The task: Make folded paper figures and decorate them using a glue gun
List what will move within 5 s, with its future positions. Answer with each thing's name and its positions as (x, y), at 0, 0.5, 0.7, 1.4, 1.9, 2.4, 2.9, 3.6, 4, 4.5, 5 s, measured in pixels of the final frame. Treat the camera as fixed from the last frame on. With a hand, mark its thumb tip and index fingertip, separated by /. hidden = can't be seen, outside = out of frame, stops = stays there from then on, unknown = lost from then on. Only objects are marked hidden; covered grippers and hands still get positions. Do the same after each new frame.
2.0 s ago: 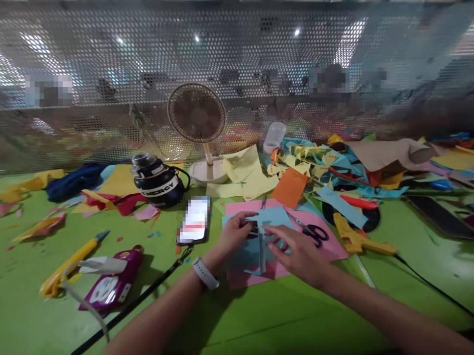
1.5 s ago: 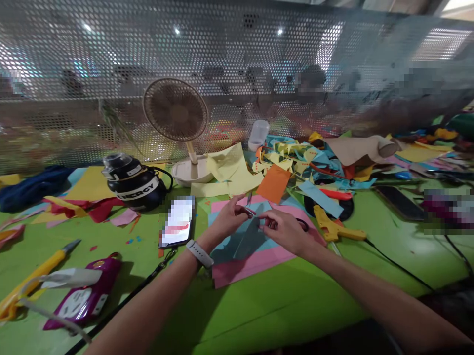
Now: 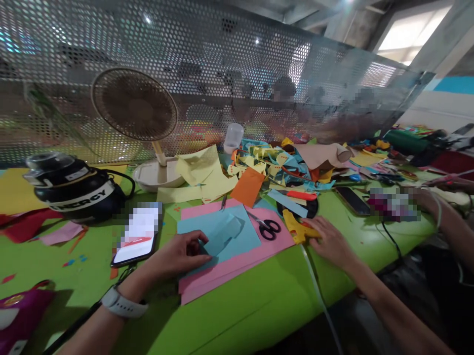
folded light blue paper figure: (224, 235) (223, 230) (216, 228) (210, 232) (211, 234) (211, 233) (211, 233) (211, 233) (209, 236) (215, 234) (214, 235)
yellow hot glue gun: (298, 229) (292, 212) (253, 216) (232, 229) (227, 246) (227, 249) (226, 248) (227, 249) (238, 241) (290, 211) (295, 214)
left hand: (211, 257)/(207, 251) (211, 249)/(203, 249) (208, 248)/(198, 241) (203, 246)/(193, 241) (203, 252)/(196, 246) (203, 253)/(196, 247) (202, 252)/(195, 246) (203, 252)/(196, 247) (204, 252)/(194, 246) (205, 254)/(194, 248) (202, 256)/(194, 250)
right hand: (313, 236)/(299, 220) (288, 225)/(287, 223) (255, 231)/(253, 227) (236, 245)/(234, 243) (243, 246)/(232, 243) (242, 249)/(231, 243) (240, 249)/(230, 243) (242, 247)/(230, 242) (247, 244)/(234, 237) (296, 217)/(291, 205) (301, 223)/(296, 208)

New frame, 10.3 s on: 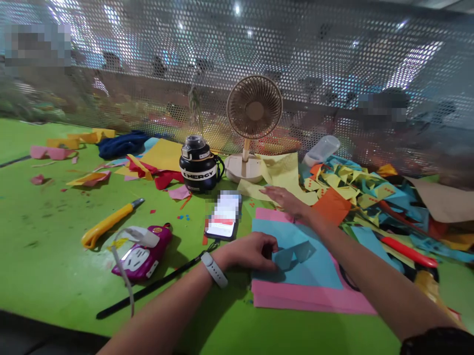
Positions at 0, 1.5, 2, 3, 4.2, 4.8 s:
left hand: (276, 274)/(272, 260) (274, 274)/(273, 262) (273, 273)/(272, 261) (287, 272)/(274, 257) (291, 276)/(281, 264) (292, 271)/(281, 259)
right hand: (265, 193)/(256, 193) (266, 202)/(265, 204) (254, 211)/(252, 199) (318, 196)/(279, 203) (302, 278)/(277, 251) (295, 265)/(286, 240)

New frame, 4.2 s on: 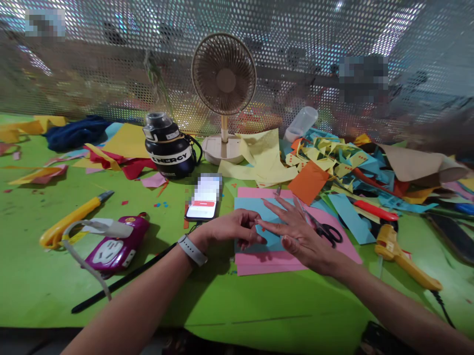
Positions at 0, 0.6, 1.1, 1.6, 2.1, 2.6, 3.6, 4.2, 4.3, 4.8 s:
folded light blue paper figure: (270, 232) (272, 229) (272, 229) (272, 229) (273, 230) (272, 230) (272, 231) (271, 230) (271, 230) (275, 222)
left hand: (268, 243)/(260, 235) (269, 239)/(261, 231) (269, 235)/(261, 232) (270, 234)/(261, 232) (270, 233)/(261, 234) (270, 230)/(260, 233) (269, 231)/(260, 234) (271, 225)/(257, 233) (270, 224)/(256, 233) (254, 193)/(249, 214)
right hand: (277, 244)/(256, 224) (274, 234)/(265, 213) (270, 232)/(263, 211) (271, 230)/(263, 211) (271, 229)/(264, 213) (270, 228)/(264, 213) (269, 228)/(263, 215) (272, 227)/(262, 217) (272, 225)/(263, 217) (280, 216)/(272, 208)

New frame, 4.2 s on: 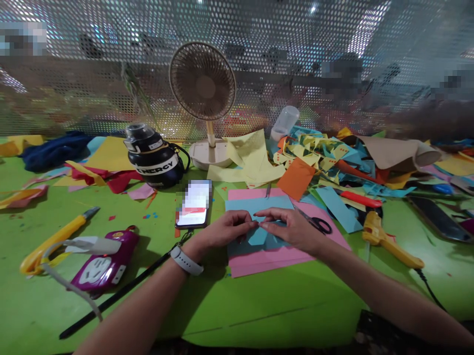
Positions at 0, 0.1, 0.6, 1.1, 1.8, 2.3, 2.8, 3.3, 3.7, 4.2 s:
folded light blue paper figure: (261, 229) (261, 228) (265, 221) (264, 224) (266, 227) (264, 221) (267, 219) (267, 215) (268, 212) (264, 206)
left hand: (260, 224)/(248, 233) (259, 223)/(247, 233) (241, 194)/(239, 216) (260, 217)/(247, 229) (262, 220)/(250, 232) (248, 213)/(246, 221) (251, 204)/(253, 209) (260, 219)/(254, 217) (266, 224)/(259, 218) (255, 214)/(247, 213)
right hand: (261, 225)/(252, 217) (262, 224)/(253, 217) (269, 215)/(261, 207) (265, 220)/(256, 210) (268, 221)/(258, 210) (270, 219)/(261, 210) (275, 215)/(265, 206) (276, 208)/(267, 199) (277, 210)/(268, 200) (378, 239)/(375, 216)

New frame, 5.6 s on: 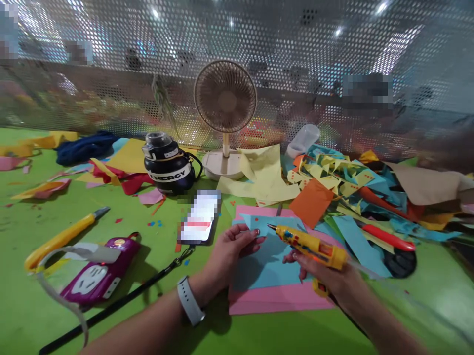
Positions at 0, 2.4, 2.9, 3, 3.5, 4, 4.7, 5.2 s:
folded light blue paper figure: (264, 225) (268, 228) (268, 228) (268, 228) (268, 227) (267, 229) (273, 233) (271, 233)
yellow hot glue gun: hidden (304, 256) (304, 256) (305, 256) (305, 256) (302, 268) (423, 301) (411, 301)
left hand: (260, 232)/(249, 230) (267, 238)/(255, 237) (267, 237)/(256, 238) (267, 238)/(256, 239) (267, 238)/(257, 239) (265, 237)/(257, 239) (261, 237)/(253, 235) (264, 237)/(254, 236)

